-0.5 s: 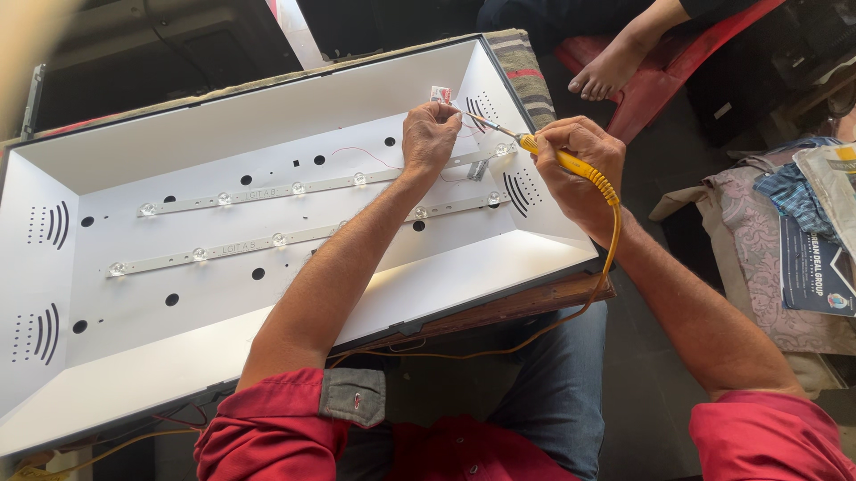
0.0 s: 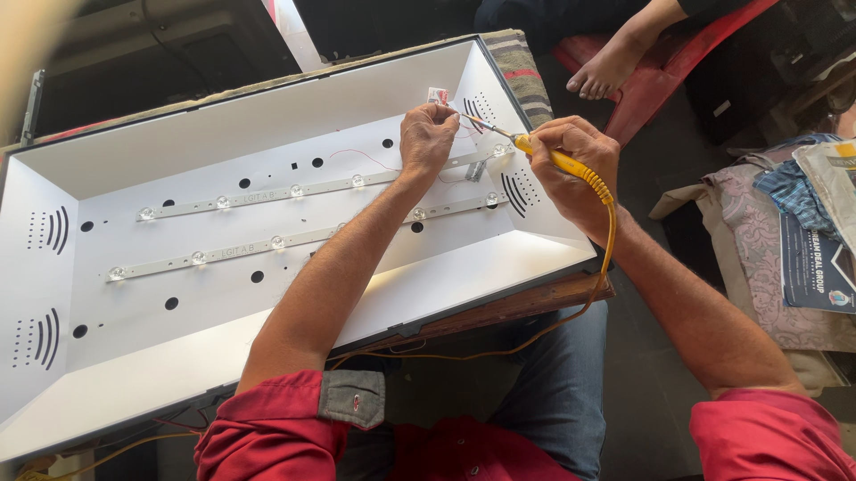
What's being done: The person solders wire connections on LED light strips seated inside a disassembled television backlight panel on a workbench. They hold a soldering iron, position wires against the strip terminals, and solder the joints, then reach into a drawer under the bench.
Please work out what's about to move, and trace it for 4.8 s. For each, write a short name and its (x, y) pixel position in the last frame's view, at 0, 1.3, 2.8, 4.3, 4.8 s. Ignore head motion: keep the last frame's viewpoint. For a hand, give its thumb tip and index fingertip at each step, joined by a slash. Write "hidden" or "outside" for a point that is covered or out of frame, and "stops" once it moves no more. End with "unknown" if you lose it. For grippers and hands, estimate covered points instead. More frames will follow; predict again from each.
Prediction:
yellow soldering iron: (542, 150) (545, 153) (595, 131) (558, 114) (488, 87)
white LED strip: (328, 186) (328, 186) (319, 192) (257, 198) (257, 198)
thin red and white wire: (380, 162) (382, 164) (433, 147) (376, 167) (369, 158)
left hand: (457, 118)/(457, 118) (457, 119)/(458, 120) (400, 182)/(396, 167) (465, 142)/(471, 141) (460, 124)/(468, 122)
right hand: (533, 139)/(533, 142) (534, 143)/(533, 145) (586, 133)/(597, 116) (547, 129)/(552, 94) (477, 111)/(475, 102)

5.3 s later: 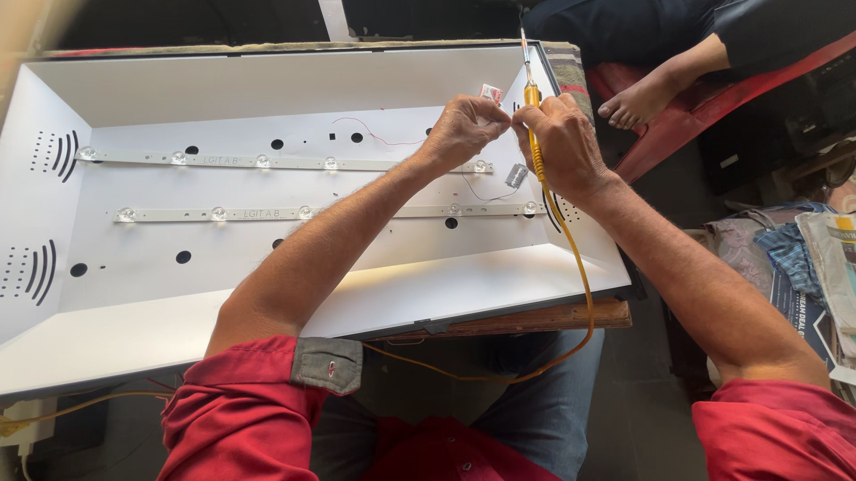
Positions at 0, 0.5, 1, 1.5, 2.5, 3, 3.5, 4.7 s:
yellow soldering iron: (534, 110) (532, 113) (534, 112) (559, 91) outside outside hidden hidden
thin red and white wire: (407, 143) (408, 143) (407, 141) (369, 139) hidden hidden hidden hidden
wooden drawer with red front: hidden hidden hidden hidden outside outside outside (410, 384)
left hand: (506, 126)/(513, 124) (503, 124)/(504, 124) (505, 121)/(505, 121) (481, 103)/(492, 97) outside outside outside (423, 462)/(416, 443)
right hand: (514, 128)/(520, 120) (519, 134)/(517, 121) (514, 134)/(519, 121) (542, 110)/(539, 86) outside (280, 240)/(264, 198) (422, 440)/(413, 433) (460, 376)/(445, 370)

